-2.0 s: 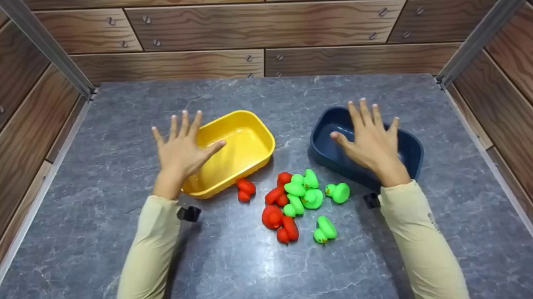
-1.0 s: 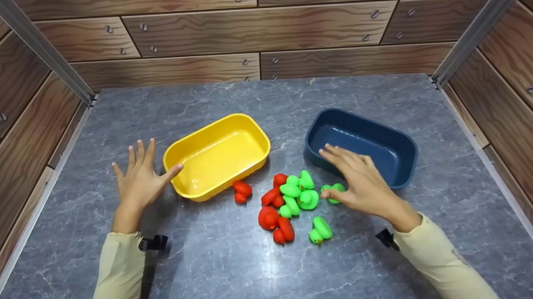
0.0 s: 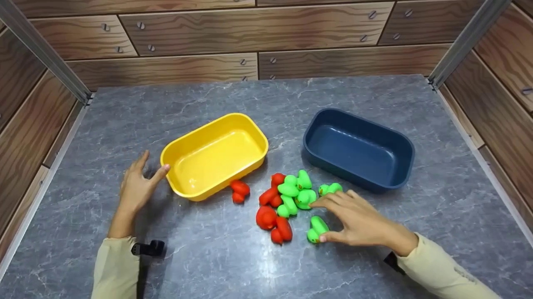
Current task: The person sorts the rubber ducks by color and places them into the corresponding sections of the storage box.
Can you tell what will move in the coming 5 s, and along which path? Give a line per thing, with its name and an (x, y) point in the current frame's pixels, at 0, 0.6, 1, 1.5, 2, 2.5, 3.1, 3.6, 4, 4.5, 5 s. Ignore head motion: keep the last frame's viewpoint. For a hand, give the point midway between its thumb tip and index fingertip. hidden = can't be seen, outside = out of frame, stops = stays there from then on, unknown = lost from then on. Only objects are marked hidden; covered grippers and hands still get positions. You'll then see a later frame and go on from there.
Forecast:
green rubber duck: (317, 229) (318, 230) (318, 229) (306, 222) (295, 197) (277, 165) (253, 144) (252, 141) (248, 141) (245, 143) (218, 168)
left hand: (168, 162) (176, 168) stops
right hand: (319, 224) (324, 229) (325, 229) (315, 222) (306, 199) (289, 168) (269, 147) (267, 144) (264, 144) (263, 146) (271, 137)

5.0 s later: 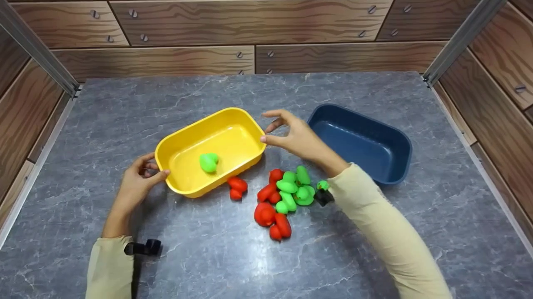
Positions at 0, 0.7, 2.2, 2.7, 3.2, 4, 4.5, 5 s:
green rubber duck: (323, 186) (323, 186) (323, 186) (331, 189) (331, 191) stops
right hand: (270, 132) (303, 146) (341, 190) (339, 190) (335, 189) (336, 191) stops

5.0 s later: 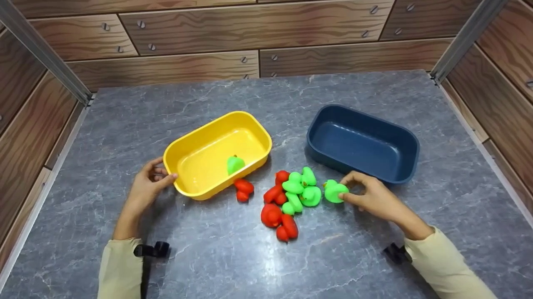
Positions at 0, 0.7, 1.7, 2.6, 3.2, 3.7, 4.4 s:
green rubber duck: (335, 192) (320, 177) (271, 147) (248, 138) (254, 144) stops
right hand: (344, 195) (329, 181) (284, 151) (261, 143) (271, 144) (277, 146) (298, 164)

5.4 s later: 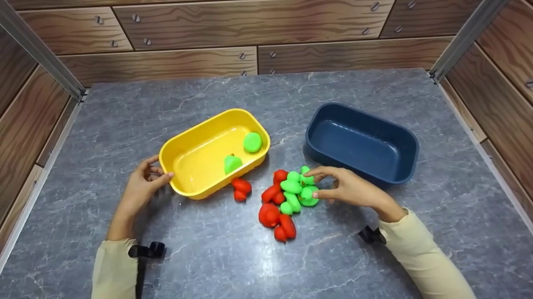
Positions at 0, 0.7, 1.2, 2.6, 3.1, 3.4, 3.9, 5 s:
green rubber duck: (308, 196) (309, 196) (308, 195) (310, 181) (294, 174) (282, 172) (251, 162) (224, 145)
right hand: (314, 191) (313, 198) (312, 199) (317, 185) (304, 177) (294, 173) (266, 162) (239, 146)

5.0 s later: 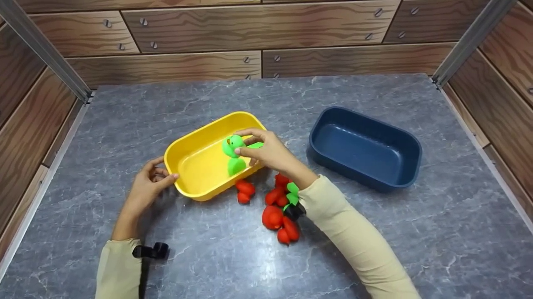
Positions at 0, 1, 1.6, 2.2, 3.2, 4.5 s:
green rubber duck: (233, 146) (188, 162) stops
right hand: (243, 148) (238, 143) (251, 148) (264, 162) (298, 177) (305, 193)

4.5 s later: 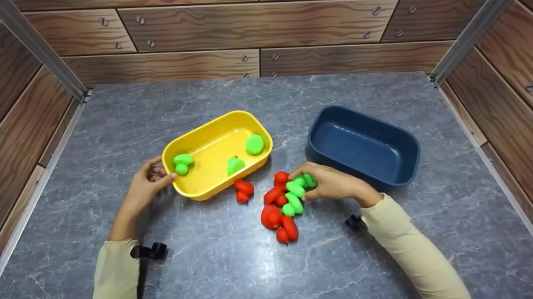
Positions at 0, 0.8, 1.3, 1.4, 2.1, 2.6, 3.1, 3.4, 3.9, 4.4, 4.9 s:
green rubber duck: (297, 187) (293, 182) (286, 168) (283, 163) (264, 137) (253, 133) (249, 132) (247, 133) (241, 137) stops
right hand: (303, 192) (301, 187) (295, 173) (292, 169) (272, 142) (261, 139) (255, 139) (255, 140) (255, 139) (254, 142) (267, 146)

